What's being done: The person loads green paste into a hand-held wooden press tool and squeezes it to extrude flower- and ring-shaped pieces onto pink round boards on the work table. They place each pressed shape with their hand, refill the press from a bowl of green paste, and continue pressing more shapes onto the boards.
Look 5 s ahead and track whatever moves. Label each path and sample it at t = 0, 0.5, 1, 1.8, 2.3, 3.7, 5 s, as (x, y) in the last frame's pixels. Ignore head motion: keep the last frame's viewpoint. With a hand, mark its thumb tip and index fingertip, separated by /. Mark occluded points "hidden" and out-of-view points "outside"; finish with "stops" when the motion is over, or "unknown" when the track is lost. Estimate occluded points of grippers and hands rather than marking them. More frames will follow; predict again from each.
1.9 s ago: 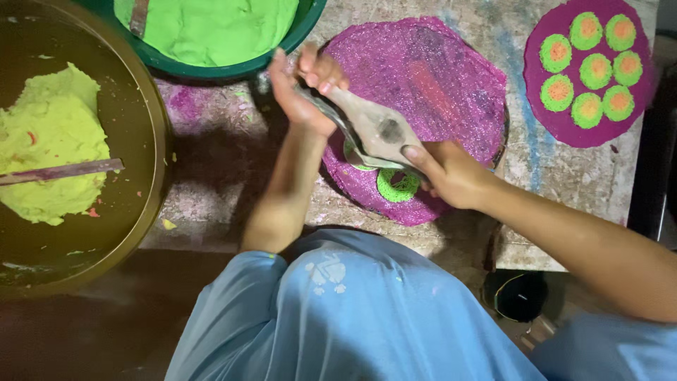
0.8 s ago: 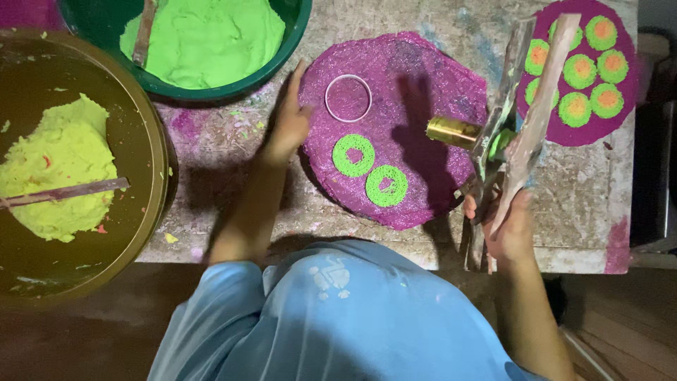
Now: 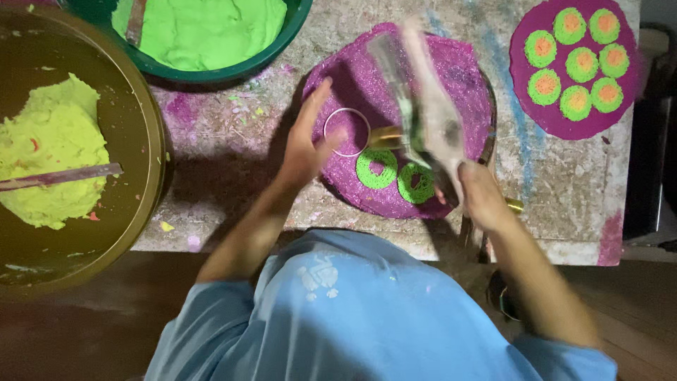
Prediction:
wooden hand press with brass nozzle: (428, 132) (427, 93) (368, 126) (356, 111) (349, 126) (398, 283) outside
left hand: (352, 127)/(328, 75) (325, 109)/(297, 80) (269, 75)/(316, 53) (256, 57)/(287, 76) (251, 69)/(286, 88) (380, 273)/(379, 252) outside
right hand: (459, 159)/(434, 182) (471, 108)/(438, 137) (419, 135)/(409, 169) (387, 120)/(401, 129) (381, 133)/(387, 141) (479, 315)/(476, 256) outside

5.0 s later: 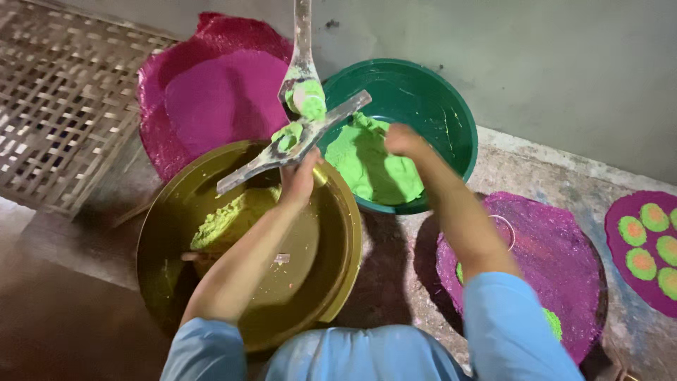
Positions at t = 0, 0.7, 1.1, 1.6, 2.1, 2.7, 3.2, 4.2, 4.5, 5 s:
wooden hand press with brass nozzle: (296, 122) (305, 106) (382, 190) (348, 200) (378, 209) (418, 232) (387, 247) (385, 230) (387, 220) (403, 241)
wooden spatula with green paste: hidden (408, 201) (456, 211) (443, 243) (427, 228) (463, 251) (449, 275) (418, 241) (427, 234) (432, 235)
left hand: (318, 141)/(321, 142) (334, 113)/(325, 106) (390, 212)/(394, 174) (363, 214)/(358, 199) (387, 214)/(379, 180) (415, 243)/(396, 193) (386, 259)/(392, 222) (388, 237)/(367, 197) (392, 226)/(369, 187) (393, 236)/(393, 199)
right hand: (372, 141)/(376, 143) (416, 209)/(396, 200) (477, 214)/(460, 208) (493, 276)/(472, 248) (449, 268)/(438, 238) (487, 273)/(479, 266) (520, 315)/(510, 298) (456, 293)/(442, 253) (456, 280)/(445, 251) (469, 266)/(448, 248)

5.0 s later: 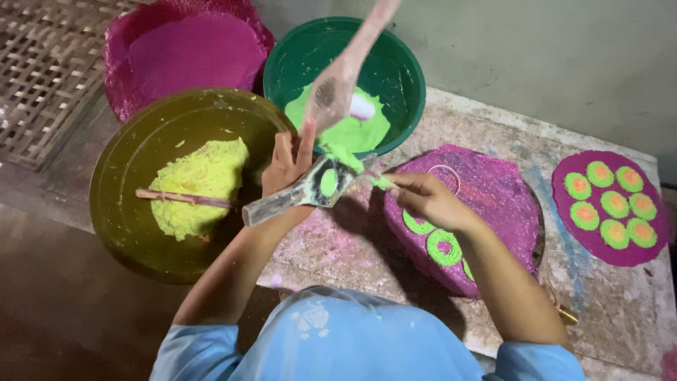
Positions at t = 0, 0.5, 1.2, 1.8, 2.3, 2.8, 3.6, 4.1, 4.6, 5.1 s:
wooden hand press with brass nozzle: (326, 164) (309, 169) (352, 204) (425, 275) (530, 272) (577, 267) (469, 260) (476, 220) (466, 219) (448, 215)
round pink woven mat: (462, 220) (462, 220) (462, 220) (462, 220) (463, 220) (465, 212) (463, 204) stops
wooden spatula with green paste: (372, 178) (364, 171) (357, 129) stops
left hand: (322, 164)/(308, 117) (326, 183)/(283, 128) (345, 242)/(356, 209) (418, 296)/(432, 276) (438, 183)/(429, 156) (421, 232)/(397, 205) (416, 176)/(459, 172) (414, 175)/(421, 166) (400, 169)/(410, 171) (386, 155)/(396, 161)
right hand: (393, 192)/(376, 179) (392, 182)/(376, 164) (426, 165)/(394, 111) (444, 298)/(472, 255) (520, 327)/(505, 299) (561, 317)/(544, 280) (519, 284)/(470, 297) (520, 237)/(501, 253) (499, 234)/(498, 269) (473, 232)/(475, 261)

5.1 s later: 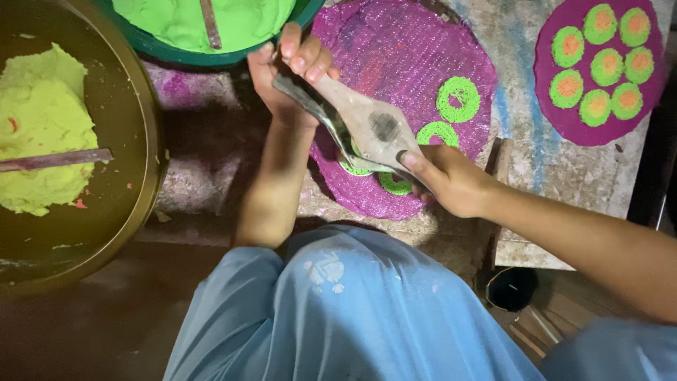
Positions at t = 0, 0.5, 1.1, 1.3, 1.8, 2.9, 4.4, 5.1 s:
wooden hand press with brass nozzle: (372, 132) (502, 120) (537, 150) (541, 153) (530, 155) (483, 137) (398, 109) (450, 105)
thin white ring mold: (358, 158) (358, 158) (381, 143) (374, 152) stops
round pink woven mat: (400, 106) (400, 106) (400, 106) (400, 106) (410, 127) stops
left hand: (268, 44)/(286, 55) (378, 146)/(381, 83) (364, 170)/(374, 94) (344, 96)/(328, 28) (342, 148)/(350, 126) (341, 149)/(308, 97) (297, 31)/(318, 53) (354, 84)/(370, 57)
right hand: (406, 154)/(412, 183) (546, 166)/(495, 169) (570, 211)/(510, 170) (572, 213)/(512, 176) (560, 214)/(508, 183) (521, 196)/(463, 187) (424, 132)/(436, 132) (486, 133)/(486, 152)

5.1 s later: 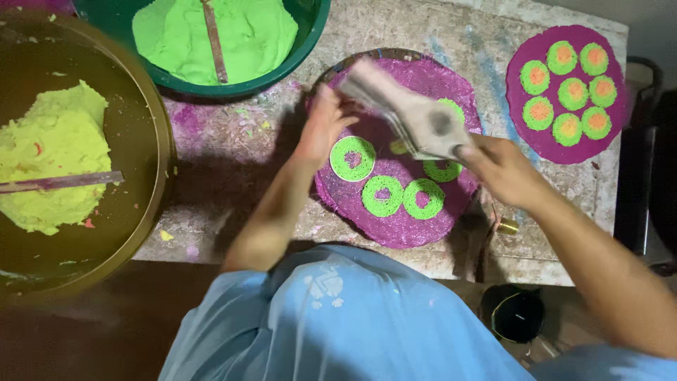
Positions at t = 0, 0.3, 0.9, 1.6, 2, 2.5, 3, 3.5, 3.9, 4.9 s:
wooden hand press with brass nozzle: (428, 127) (501, 135) (513, 169) (528, 180) (529, 176) (548, 197) (392, 322) (11, 180) (100, 0) outside
thin white ring mold: (352, 159) (360, 159) (363, 163) (357, 163) (353, 161) (408, 159) (398, 151) stops
wooden spatula with green paste: (215, 40) (215, 40) (215, 40) (215, 40) (215, 40) (215, 40) (215, 40) (215, 40) (215, 40) outside
left hand: (342, 109)/(356, 87) (355, 186)/(362, 127) (380, 162)/(373, 151) (355, 157)/(362, 143) (352, 185)/(359, 131) (410, 189)/(445, 124) (363, 319)/(376, 297) (82, 200)/(129, 181) (118, 58)/(136, 74) (86, 20)/(99, 18)
right hand: (461, 149)/(465, 169) (524, 175)/(480, 178) (525, 210)/(476, 204) (535, 220)/(493, 208) (535, 215)/(488, 208) (535, 236)/(500, 230) (456, 348)/(464, 286) (299, 268)/(311, 236) outside outside

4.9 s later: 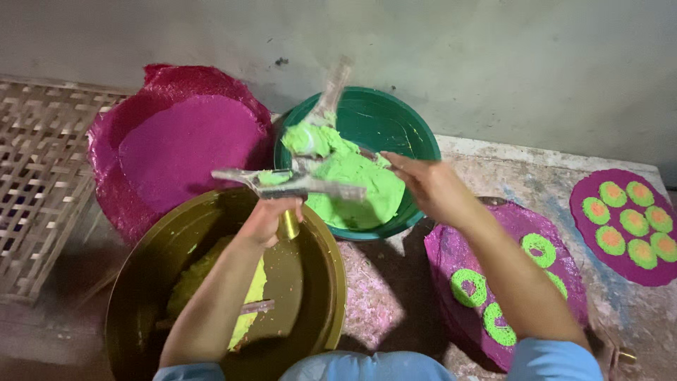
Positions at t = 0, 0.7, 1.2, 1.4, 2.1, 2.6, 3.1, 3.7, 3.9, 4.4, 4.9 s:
wooden hand press with brass nozzle: (296, 171) (309, 183) (320, 184) (317, 185) (323, 185) (304, 182) (296, 179) (317, 194) (301, 182) (276, 165) (268, 148)
wooden spatula with green paste: (376, 159) (394, 181) (391, 175) (387, 173) (382, 183) (411, 176) (420, 168) (371, 196) (350, 188) (339, 181) (336, 178)
left hand: (302, 200)/(305, 197) (319, 215)/(304, 160) (326, 195)/(295, 143) (321, 191)/(292, 141) (340, 211)/(294, 150) (317, 212)/(310, 186) (312, 211)/(301, 172) (321, 206)/(317, 175) (317, 197)/(297, 156) (289, 179)/(278, 162) (282, 142)/(256, 118)
right hand: (397, 179)/(385, 157) (413, 191)/(397, 194) (405, 196)/(400, 177) (403, 196)/(399, 176) (401, 208)/(389, 182) (433, 201)/(424, 183) (433, 193)/(424, 175) (386, 203)/(382, 203) (372, 190)/(376, 193) (377, 197)/(365, 186) (343, 183)/(339, 184)

